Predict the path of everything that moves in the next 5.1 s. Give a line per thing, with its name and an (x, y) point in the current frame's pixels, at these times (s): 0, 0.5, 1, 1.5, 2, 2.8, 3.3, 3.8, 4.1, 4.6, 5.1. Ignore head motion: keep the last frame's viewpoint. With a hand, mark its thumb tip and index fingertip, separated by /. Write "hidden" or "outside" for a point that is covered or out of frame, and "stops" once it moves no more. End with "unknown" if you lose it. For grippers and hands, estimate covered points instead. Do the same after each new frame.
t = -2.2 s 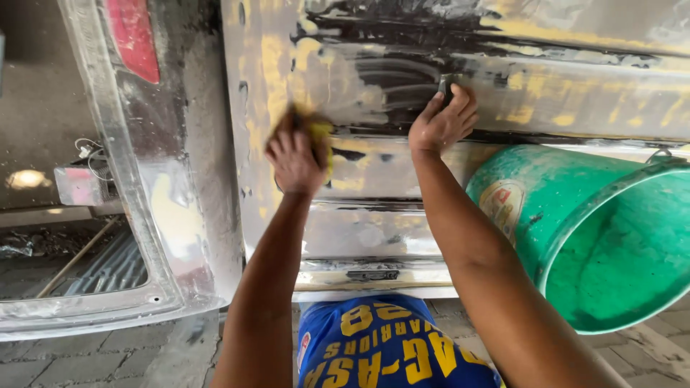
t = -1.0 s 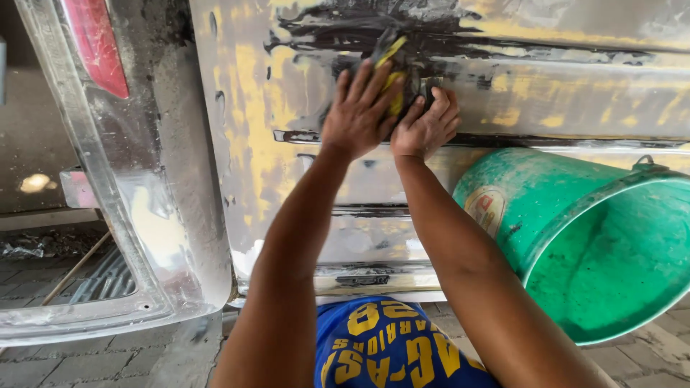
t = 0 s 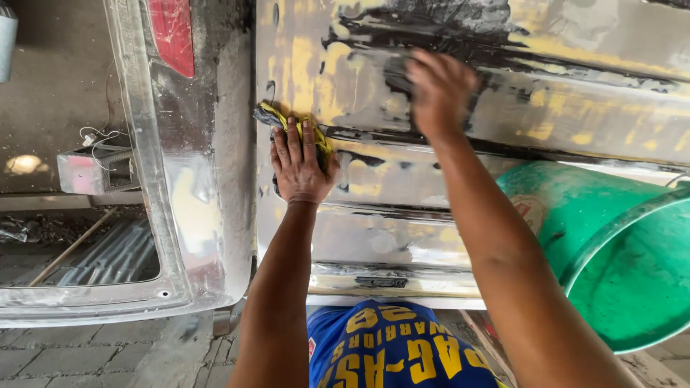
small dark sandpaper piece: (415, 67) (393, 71) (369, 57) (324, 53) (318, 48) (442, 94) (402, 104) (374, 104) (347, 55) (343, 49) (334, 53)
left hand: (333, 153)/(303, 121) (335, 154)/(303, 120) (342, 148)/(302, 121) stops
right hand: (419, 72)/(412, 68) (403, 77)/(392, 68) (386, 68)/(374, 62) (342, 64)/(330, 56) (334, 62)/(326, 55) (444, 106)/(442, 98) (398, 116)/(396, 107) (379, 118)/(374, 109) (357, 75)/(353, 64) (354, 70)/(348, 58) (343, 69)/(339, 58)

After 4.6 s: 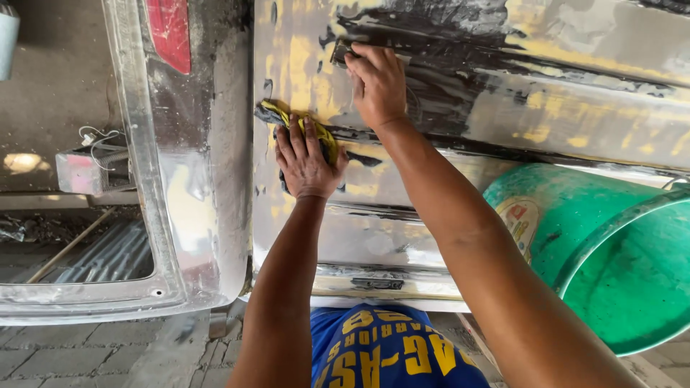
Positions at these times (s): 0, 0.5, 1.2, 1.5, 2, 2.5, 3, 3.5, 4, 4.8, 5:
small dark sandpaper piece: (344, 52) (334, 55) (342, 102) (316, 55) (324, 50) (325, 51) (351, 106) (355, 114) (358, 113) (388, 116) (367, 112)
right hand: (354, 73)/(348, 61) (343, 71)/(339, 61) (350, 120)/(345, 109) (324, 71)/(321, 62) (336, 72)/(330, 65) (332, 70)/(329, 64) (356, 116)/(352, 114) (359, 123)/(355, 121) (369, 126)/(357, 120) (392, 126)/(389, 126) (368, 122)/(364, 121)

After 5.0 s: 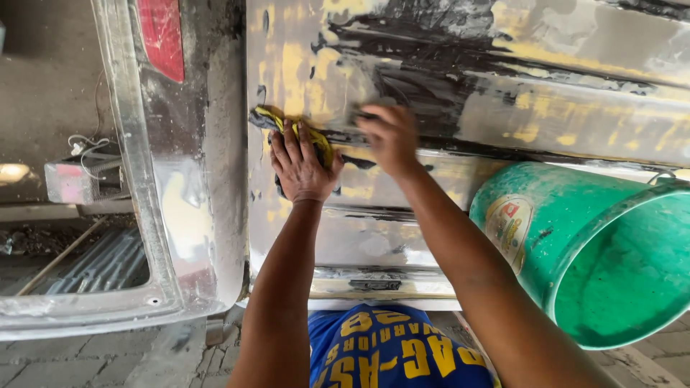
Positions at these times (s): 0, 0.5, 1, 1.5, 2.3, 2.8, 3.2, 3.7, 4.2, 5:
yellow and grey cloth: (291, 128) (291, 127) (415, 67) (312, 42) (385, 63) (333, 135) (430, 113) outside (487, 159) (438, 175)
small dark sandpaper piece: (361, 114) (465, 101) (465, 97) (465, 96) (466, 94) (438, 92) (457, 108) outside hidden hidden
left hand: (336, 151)/(298, 122) (336, 150)/(298, 122) (424, 117)/(438, 85) (352, 70)/(328, 33) (398, 102)/(408, 67) (349, 158)/(353, 133) (425, 109)/(416, 79) outside (585, 301)/(574, 262) (529, 326)/(516, 285)
right hand: (362, 124)/(359, 123) (456, 102)/(465, 99) (457, 102)/(469, 95) (459, 102)/(471, 93) (457, 100)/(470, 92) (434, 95)/(448, 86) (461, 102)/(456, 89) outside (503, 175)/(508, 150) (446, 181)/(445, 169)

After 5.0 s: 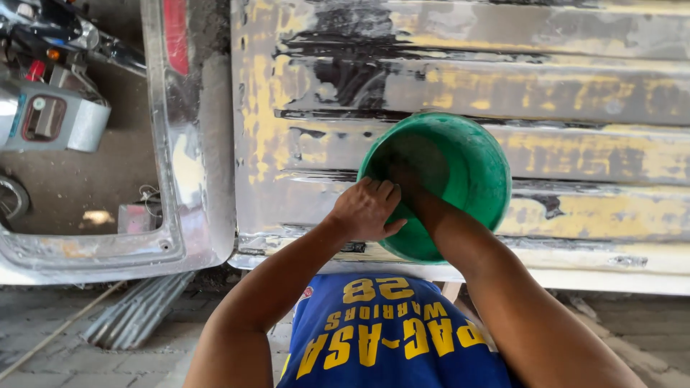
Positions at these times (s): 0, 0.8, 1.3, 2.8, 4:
yellow and grey cloth: (386, 167) (405, 161) (419, 173) (408, 181) hidden
left hand: (402, 222)/(391, 195) (396, 213)/(395, 190) (409, 183)/(401, 151) (404, 181)/(401, 170) (447, 161)/(442, 156)
right hand: (392, 170)/(392, 163) (412, 169)/(412, 159) (409, 176)/(410, 162) (406, 196)/(400, 176) (432, 139)/(424, 132)

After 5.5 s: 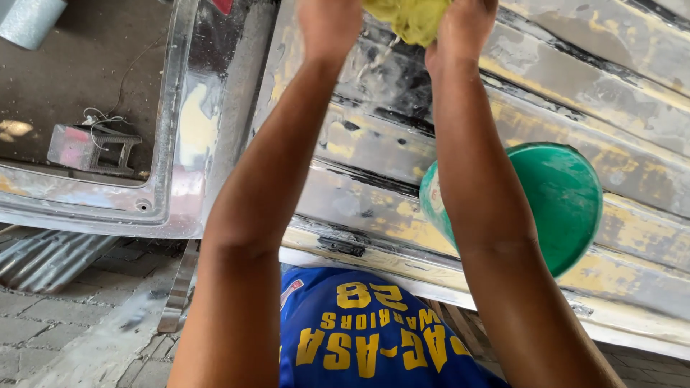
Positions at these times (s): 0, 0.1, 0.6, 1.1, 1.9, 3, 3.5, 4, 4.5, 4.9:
yellow and grey cloth: (410, 16) (419, 32) (339, 55) (450, 97) (440, 95) (439, 94) (441, 94) (440, 97) (438, 90) (425, 87)
small dark sandpaper piece: hidden (316, 9) (303, 127) (329, 78) (388, 94) (398, 79) (393, 70) (340, 49) (333, 43) (323, 44)
left hand: outside outside/(320, 7) (310, 126)/(304, 125) (335, 88)/(322, 69) (367, 104)/(376, 88) (382, 88)/(395, 76) (397, 95)/(402, 85) (356, 66)/(357, 61) (358, 57)/(353, 51) (341, 56)/(339, 46)
right hand: outside outside (339, 67)/(338, 33) (440, 101)/(469, 89) (429, 95)/(455, 88) (429, 97)/(454, 88) (428, 96)/(454, 88) (431, 96)/(454, 88) (426, 96)/(451, 87) (417, 101)/(436, 81)

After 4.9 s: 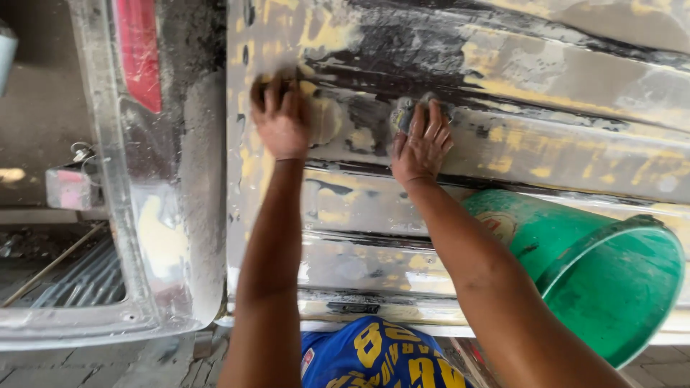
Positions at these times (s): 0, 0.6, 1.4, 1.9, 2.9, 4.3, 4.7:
small dark sandpaper piece: (276, 86) (349, 138) (325, 146) (360, 141) (321, 110) (279, 92) (280, 86)
left hand: (302, 95)/(297, 84) (362, 155)/(366, 147) (339, 157)/(340, 156) (368, 162)/(374, 153) (334, 128)/(332, 113) (314, 111)/(313, 102) (303, 100)/(299, 91)

